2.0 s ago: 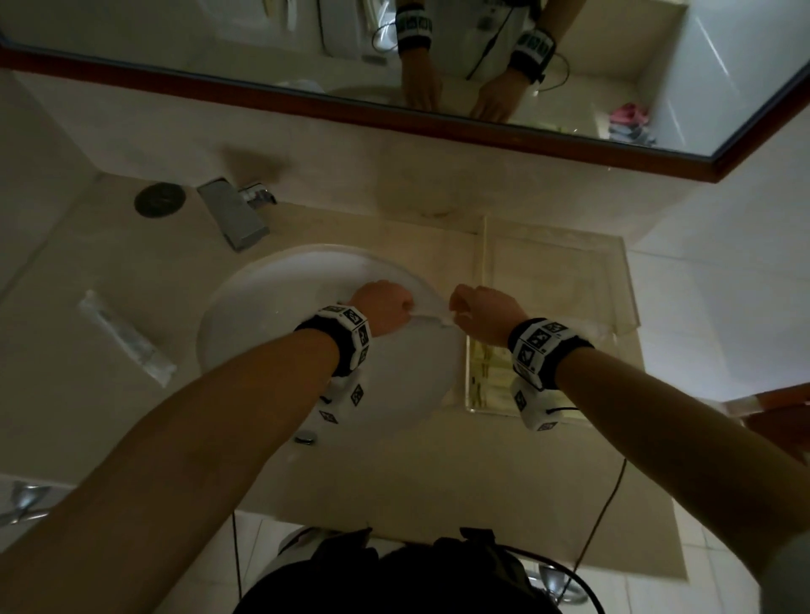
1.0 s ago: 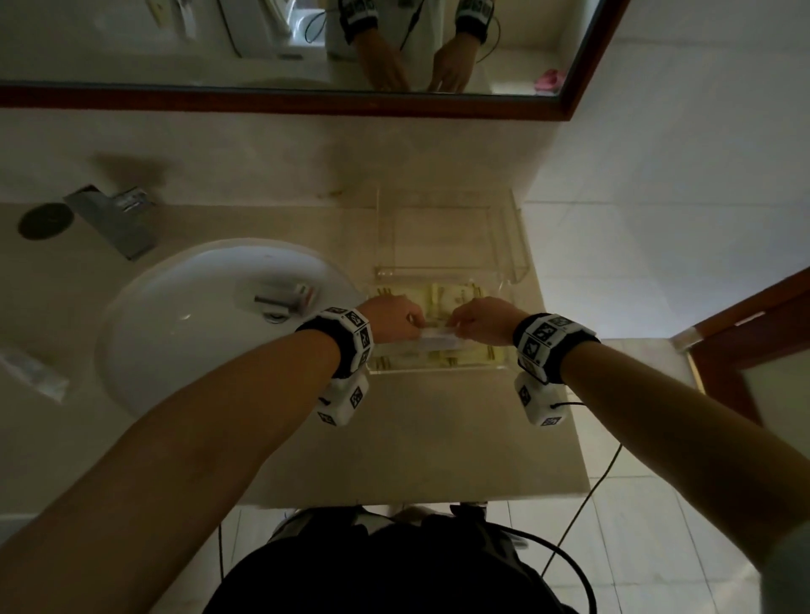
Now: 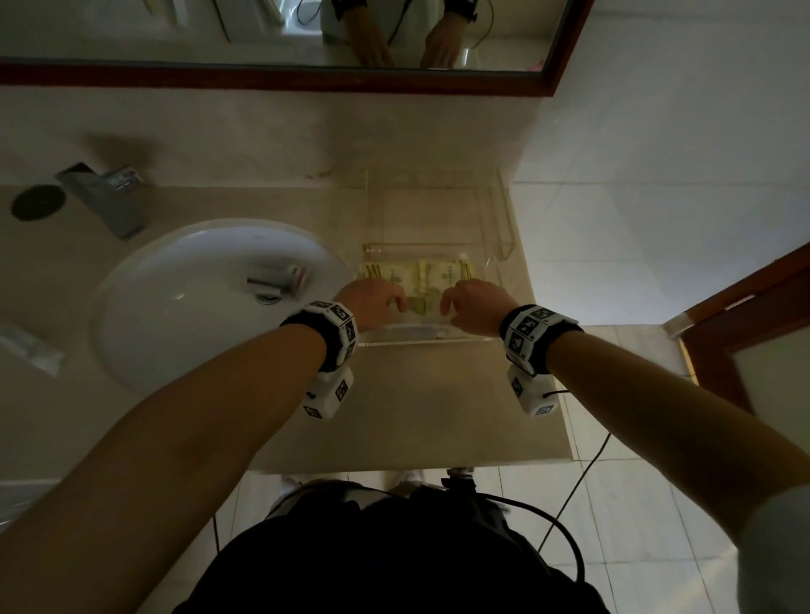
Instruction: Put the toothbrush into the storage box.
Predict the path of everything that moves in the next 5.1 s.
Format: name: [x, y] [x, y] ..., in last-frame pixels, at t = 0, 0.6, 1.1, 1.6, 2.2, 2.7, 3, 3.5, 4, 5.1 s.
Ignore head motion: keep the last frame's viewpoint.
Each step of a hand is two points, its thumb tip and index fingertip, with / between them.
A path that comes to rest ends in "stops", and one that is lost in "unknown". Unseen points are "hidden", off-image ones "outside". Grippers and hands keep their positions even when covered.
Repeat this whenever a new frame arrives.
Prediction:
toothbrush in clear wrapper: [18, 342] [18, 342] [18, 342] [18, 342] [18, 342] [18, 342] [27, 327] [66, 322] [140, 304] [263, 298]
left hand: [387, 307]/[401, 310] [394, 321]/[404, 319] [365, 291]/[367, 264] [264, 283]/[255, 253] [105, 307]/[94, 283] [17, 350]/[40, 324] [46, 334]/[59, 335] [89, 299]/[95, 306] [100, 310]/[109, 319] [227, 309]/[229, 310]
right hand: [456, 318]/[442, 313] [447, 329]/[444, 316] [410, 299]/[409, 275] [305, 283]/[308, 249] [160, 302]/[162, 267] [97, 327]/[98, 295] [106, 318]/[115, 293] [111, 311]/[120, 298] [165, 290]/[168, 284] [287, 290]/[296, 301]

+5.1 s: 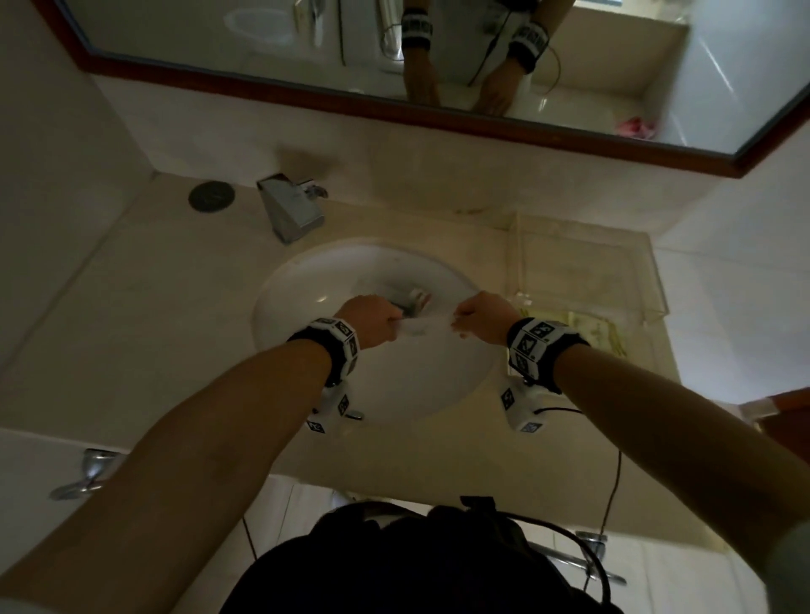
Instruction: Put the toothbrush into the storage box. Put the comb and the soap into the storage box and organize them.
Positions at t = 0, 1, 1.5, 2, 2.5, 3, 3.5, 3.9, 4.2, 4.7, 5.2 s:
toothbrush in clear wrapper: [425, 325] [565, 334] [581, 352] [583, 356] [589, 359] [588, 359] [585, 364] [584, 368] [582, 353] stops
left hand: [393, 331]/[391, 331] [525, 332]/[519, 337] [550, 345]/[545, 346] [545, 346]/[559, 340] [559, 348]/[563, 350] [562, 363]/[568, 353] [559, 371]/[565, 354] [562, 367]/[565, 352] [560, 354]/[561, 332] [428, 302]/[420, 276] [378, 300]/[370, 284]
right hand: [455, 323]/[460, 335] [607, 339]/[607, 347] [616, 348]/[609, 351] [618, 351]/[600, 340] [629, 355]/[602, 352] [613, 367]/[602, 350] [610, 386]/[598, 357] [608, 384]/[595, 361] [602, 367]/[591, 344] [484, 316]/[479, 284] [418, 313]/[422, 292]

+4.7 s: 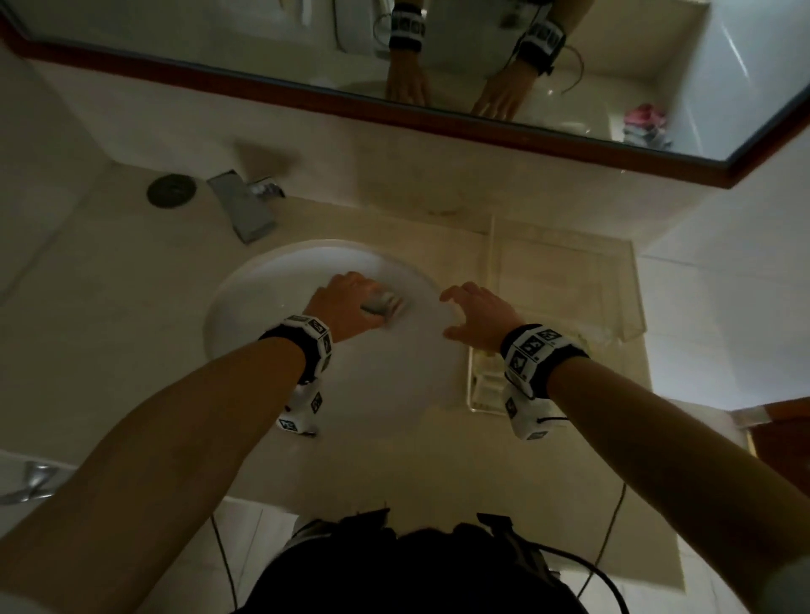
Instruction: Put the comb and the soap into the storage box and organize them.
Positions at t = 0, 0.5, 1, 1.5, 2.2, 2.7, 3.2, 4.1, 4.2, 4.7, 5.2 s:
black comb in wrapper: [377, 308] [377, 308] [377, 308] [358, 310] [360, 324] [370, 322] [408, 329] [522, 350] [522, 353] [525, 354] [528, 352]
left hand: [387, 315]/[381, 285] [339, 308]/[334, 289] [338, 309]/[328, 299] [341, 305]/[333, 296] [340, 315]/[342, 304] [346, 314]/[343, 320] [391, 316]/[387, 317] [498, 342]/[508, 318] [501, 348]/[509, 322] [501, 353]/[516, 333] [502, 352]/[518, 332]
right hand: [444, 332]/[442, 296] [382, 323]/[389, 299] [368, 312]/[379, 297] [373, 314]/[383, 308] [372, 323]/[377, 319] [376, 323]/[381, 311] [421, 335]/[423, 323] [549, 351]/[543, 337] [547, 352]/[542, 340] [553, 358]/[544, 337] [557, 356]/[546, 343]

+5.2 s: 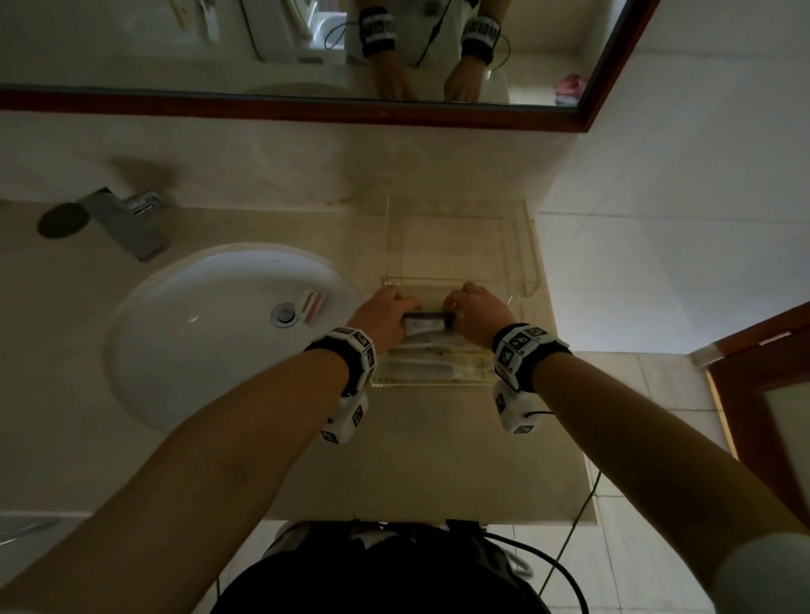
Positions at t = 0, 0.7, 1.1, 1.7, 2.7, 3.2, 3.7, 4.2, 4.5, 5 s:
small white soap packet with red stripe: [310, 305] [310, 305] [310, 305] [310, 305] [310, 305] [310, 305] [314, 315] [293, 296] [286, 290] [310, 269]
left hand: [401, 323]/[417, 302] [393, 331]/[419, 304] [390, 334]/[421, 305] [361, 303]/[364, 274] [283, 311]/[273, 297] [283, 305]/[289, 295] [297, 308]/[297, 310] [278, 305]/[280, 307] [274, 302]/[274, 306] [296, 280]/[288, 294]
right hand: [453, 319]/[444, 308] [448, 324]/[445, 307] [449, 326]/[448, 308] [406, 308]/[403, 277] [302, 309]/[324, 298] [296, 313]/[319, 317] [307, 313]/[316, 318] [291, 297]/[290, 301] [287, 294]/[279, 297] [317, 274]/[311, 275]

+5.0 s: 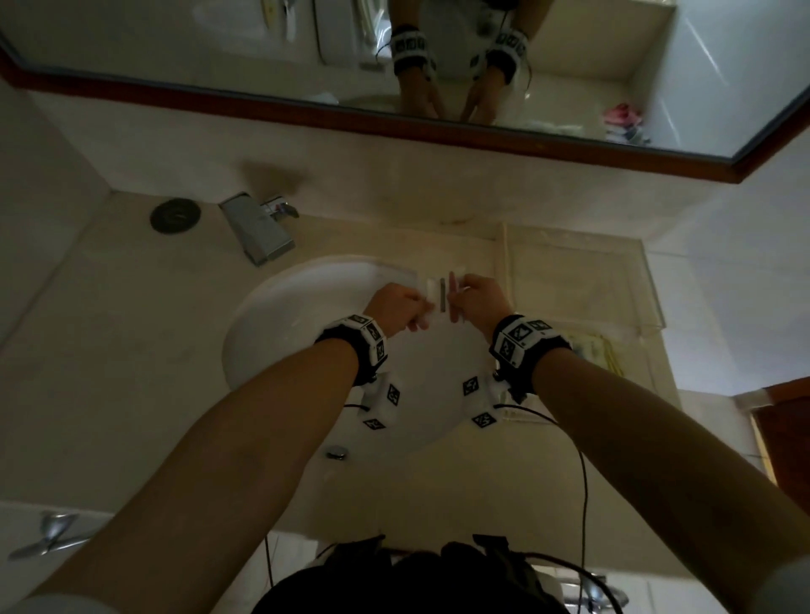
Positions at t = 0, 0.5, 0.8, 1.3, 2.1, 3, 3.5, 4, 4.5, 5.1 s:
black comb in wrapper: [550, 355] [550, 355] [550, 355] [582, 360] [605, 367] [638, 377] [693, 341] stops
small white soap packet with red stripe: [442, 294] [561, 318] [637, 338] [681, 365] [682, 386] [729, 398] [798, 338] stops
clear storage box drawer: [567, 373] [567, 373] [567, 373] [567, 373] [567, 373] [567, 373] [565, 378] [573, 379] [579, 367] [573, 348]
left hand: [432, 304]/[426, 319] [517, 325]/[509, 326] [552, 339]/[549, 341] [576, 363]/[577, 357] [574, 370]/[576, 350] [571, 379]/[564, 351] [532, 368]/[486, 337] [539, 365]/[502, 346] [546, 349]/[517, 314] [547, 337]/[516, 308]
right hand: [453, 300]/[449, 302] [552, 323]/[547, 316] [619, 342]/[607, 331] [641, 331]/[629, 348] [612, 379]/[602, 341] [612, 379]/[604, 345] [629, 357]/[651, 365] [639, 362]/[667, 367] [644, 347]/[668, 359] [631, 348]/[654, 347]

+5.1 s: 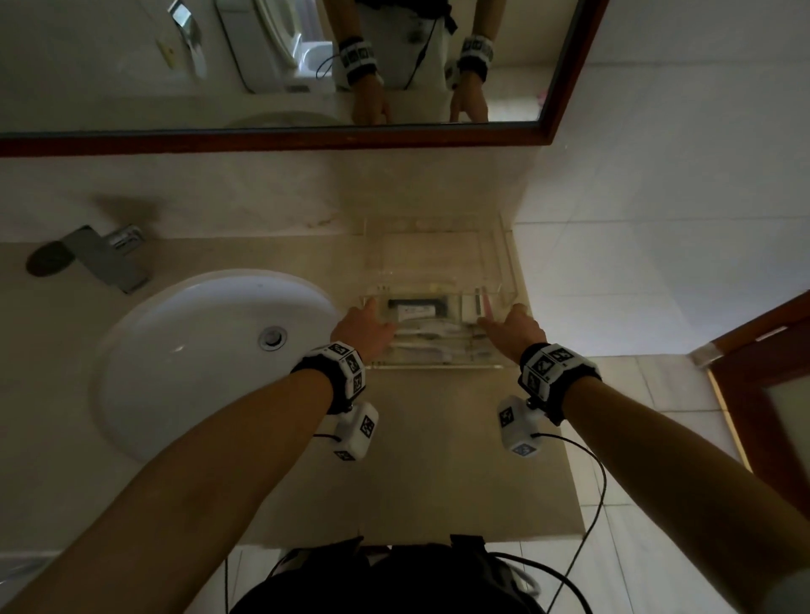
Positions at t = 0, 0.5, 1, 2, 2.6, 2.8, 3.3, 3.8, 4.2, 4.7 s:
clear storage box drawer: [432, 327] [432, 316] [432, 317] [433, 310] [433, 295] [431, 291] [429, 285] [430, 274] [429, 263] [429, 261]
left hand: [394, 320]/[372, 296] [397, 326]/[370, 306] [402, 335]/[402, 304] [405, 341]/[408, 311] [394, 334]/[414, 303] [391, 328]/[413, 301] [402, 324]/[404, 278] [402, 310]/[403, 280] [398, 296]/[402, 281] [396, 292]/[404, 280]
right hand: [480, 318]/[513, 313] [468, 333]/[500, 296] [444, 359]/[453, 301] [458, 354]/[453, 310] [462, 340]/[461, 310] [467, 332]/[457, 312] [465, 325]/[471, 272] [467, 314]/[462, 275] [472, 300]/[464, 279] [473, 296]/[466, 277]

